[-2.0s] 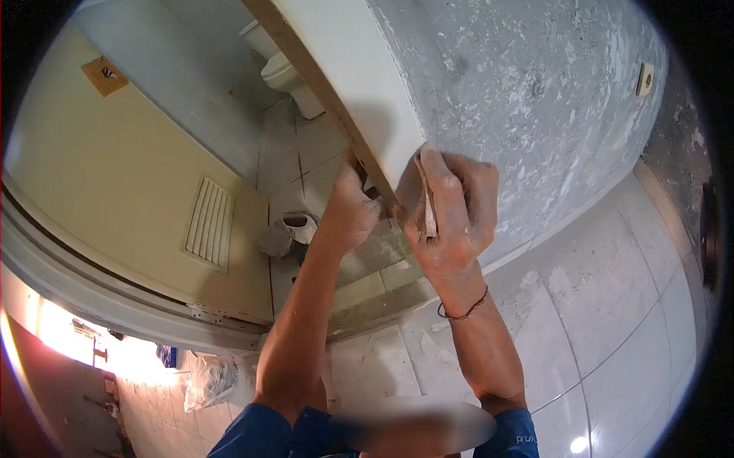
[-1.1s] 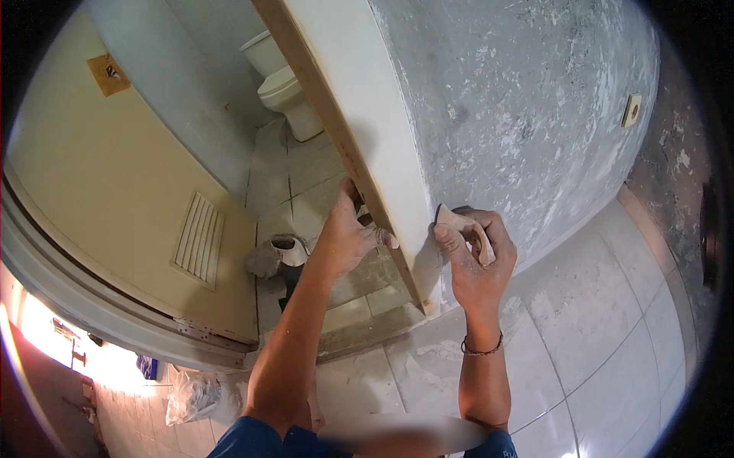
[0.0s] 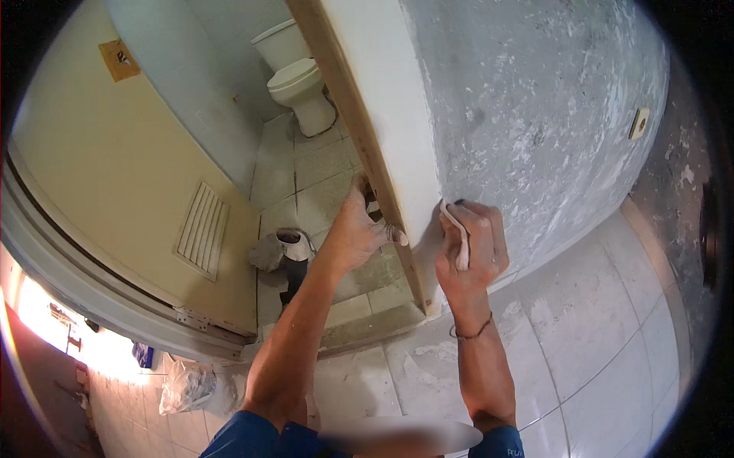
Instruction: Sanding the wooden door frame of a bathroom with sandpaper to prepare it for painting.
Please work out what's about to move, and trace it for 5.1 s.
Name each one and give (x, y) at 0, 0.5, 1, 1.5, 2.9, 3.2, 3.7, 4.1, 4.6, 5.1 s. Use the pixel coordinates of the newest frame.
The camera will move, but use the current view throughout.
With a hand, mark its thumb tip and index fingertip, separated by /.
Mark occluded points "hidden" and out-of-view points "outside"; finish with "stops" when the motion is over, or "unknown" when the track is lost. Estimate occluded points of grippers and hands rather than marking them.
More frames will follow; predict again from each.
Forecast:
folded sheet of sandpaper: (458, 235) (455, 221) (451, 215) (455, 269) (441, 262) (445, 262) (437, 254) (436, 262) (433, 246) (437, 238)
left hand: (409, 237)/(381, 177) (413, 230)/(385, 179) (405, 234)/(380, 175) (399, 235)/(381, 178) (411, 239)/(389, 182) (417, 242)/(390, 187) (417, 242)/(393, 191) (414, 239)/(393, 189) (404, 230)/(392, 187) (400, 232)/(388, 184)
right hand: (450, 205)/(452, 203) (449, 193)/(453, 184) (452, 195)/(449, 179) (448, 266)/(455, 251) (427, 245)/(440, 245) (431, 242)/(442, 249) (421, 235)/(433, 234) (424, 250)/(437, 244) (429, 239)/(438, 231) (428, 224)/(437, 229)

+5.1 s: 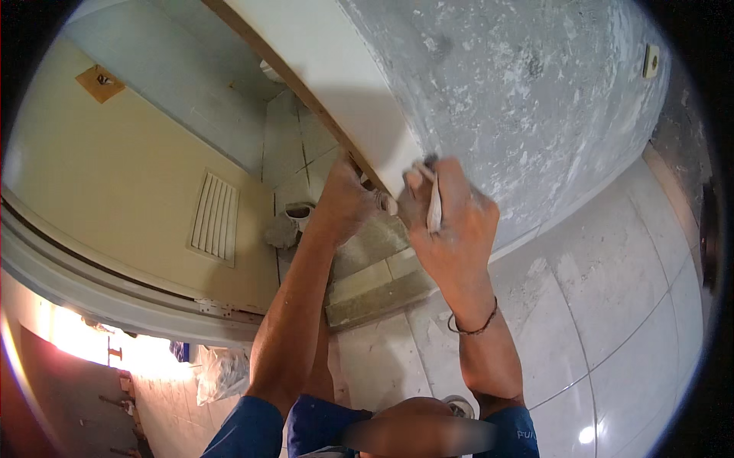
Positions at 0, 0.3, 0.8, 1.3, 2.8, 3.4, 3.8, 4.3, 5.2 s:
folded sheet of sandpaper: (432, 197) (423, 199) (425, 218) (404, 217) (406, 207) (480, 262) (426, 308) (425, 295) (417, 252)
left hand: (397, 194)/(378, 142) (401, 192)/(377, 142) (400, 189)/(382, 144) (387, 170)/(381, 145) (396, 182)/(376, 145) (417, 248)/(386, 196) (436, 315)/(422, 280) (425, 293)/(421, 292) (406, 241)/(404, 246)
right hand: (419, 182)/(430, 186) (413, 189)/(423, 188) (418, 209)/(420, 198) (394, 196)/(405, 201) (392, 186)/(404, 189) (472, 261)/(478, 261) (425, 323)/(430, 299) (439, 307)/(443, 299) (423, 252)/(434, 252)

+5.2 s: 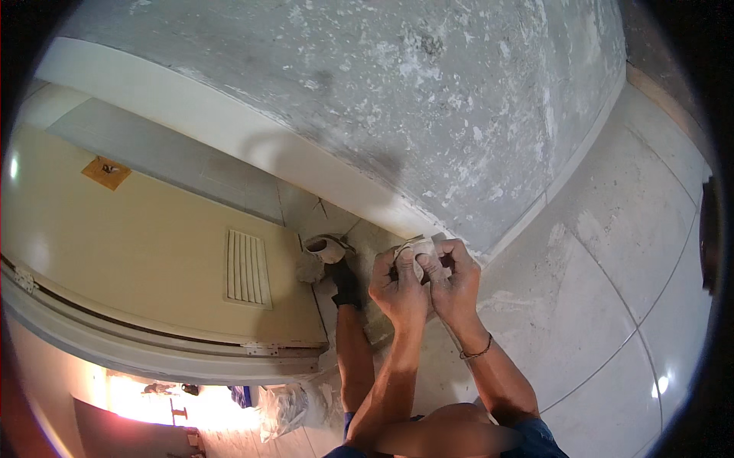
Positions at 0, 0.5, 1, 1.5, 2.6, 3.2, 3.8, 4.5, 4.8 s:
folded sheet of sandpaper: (419, 255) (355, 197) (353, 180) (275, 118) (285, 170) (316, 204) (332, 206) (354, 203) (371, 213)
left hand: (406, 248)/(407, 253) (349, 226)/(336, 220) (384, 221)/(361, 181) (319, 146)/(287, 103) (297, 177)/(304, 157) (338, 217)/(336, 200) (315, 215)/(290, 187) (327, 193)/(329, 191) (349, 202)/(340, 206)
right hand: (423, 254)/(436, 251) (383, 221)/(383, 190) (393, 212)/(375, 173) (529, 302)/(540, 285) (346, 215)/(335, 172) (366, 198)/(358, 162) (365, 202)/(366, 160) (372, 202)/(376, 161) (374, 209)/(380, 170)

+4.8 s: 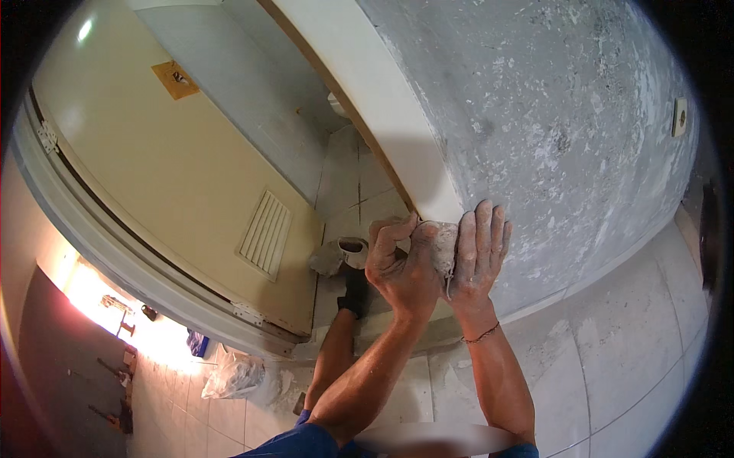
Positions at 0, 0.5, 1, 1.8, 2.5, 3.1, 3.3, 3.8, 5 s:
folded sheet of sandpaper: (439, 245) (448, 247) (448, 236) (450, 266) (390, 245) (404, 212) (405, 207) (398, 199) (412, 227)
left hand: (424, 226)/(417, 227) (420, 216)/(414, 226) (420, 207)/(410, 220) (426, 241)/(411, 253) (413, 254)/(403, 241) (413, 210)/(410, 209) (411, 206)/(402, 200) (402, 197)/(394, 191) (413, 215)/(407, 210)
right hand: (442, 242)/(466, 213) (446, 248)/(472, 212) (436, 249)/(472, 211) (443, 287)/(467, 249) (446, 245)/(456, 219) (450, 249)/(429, 206) (431, 251)/(427, 207) (413, 235)/(413, 205) (431, 248)/(429, 224)

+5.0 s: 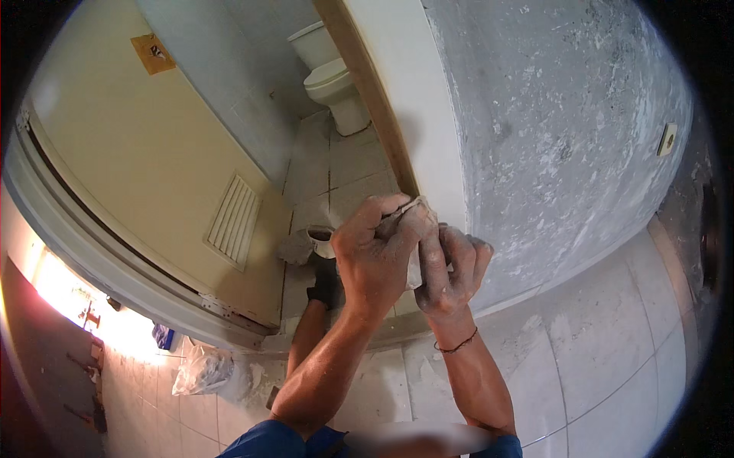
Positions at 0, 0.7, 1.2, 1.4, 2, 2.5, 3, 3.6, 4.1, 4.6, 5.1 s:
folded sheet of sandpaper: (412, 222) (416, 225) (413, 190) (406, 209) (406, 203) (402, 207) (408, 218) (406, 204) (418, 300) (421, 335) (425, 198)
left hand: (415, 210)/(408, 204) (423, 219)/(417, 211) (413, 193)/(407, 183) (413, 210)/(407, 201) (412, 201)/(405, 190) (411, 203)/(406, 194) (412, 216)/(408, 208) (413, 205)/(407, 196) (423, 284)/(409, 265) (415, 342)/(414, 319) (419, 211)/(407, 190)
right hand: (427, 244)/(429, 220) (428, 245)/(433, 225) (414, 230)/(420, 208) (429, 241)/(429, 216) (420, 232)/(425, 206) (420, 238)/(425, 210) (418, 244)/(424, 217) (417, 240)/(424, 212) (437, 305)/(438, 289) (432, 328)/(435, 316) (524, 263)/(539, 245)

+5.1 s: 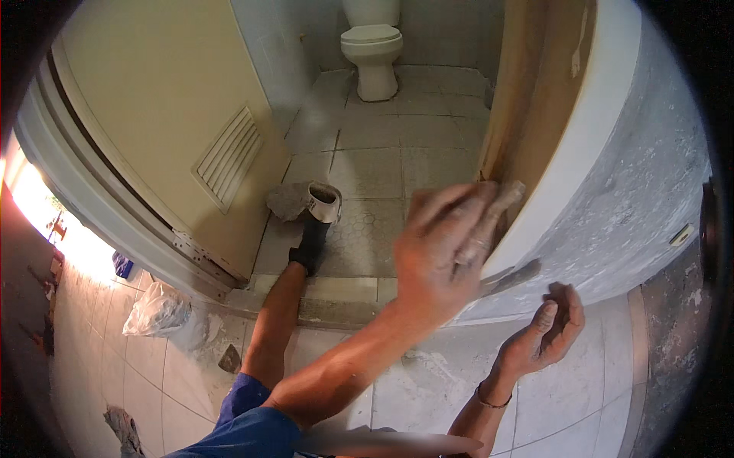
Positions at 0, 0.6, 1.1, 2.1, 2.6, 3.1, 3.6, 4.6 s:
folded sheet of sandpaper: (498, 208) (500, 229) (522, 216) (511, 230) (499, 201) (514, 231) (492, 246) (502, 248)
left hand: (484, 218)/(483, 192) (486, 232)/(491, 208) (498, 240)/(502, 211) (497, 237)/(500, 216) (496, 217)/(494, 190) (531, 267)/(517, 202) (502, 269)/(493, 227) (495, 252)/(499, 233)
right hand: (552, 300)/(563, 286) (484, 274)/(548, 229) (490, 268)/(550, 231) (486, 258)/(542, 230) (485, 264)/(540, 233) (495, 246)/(538, 228) (494, 267)/(531, 233) (502, 272)/(529, 236)

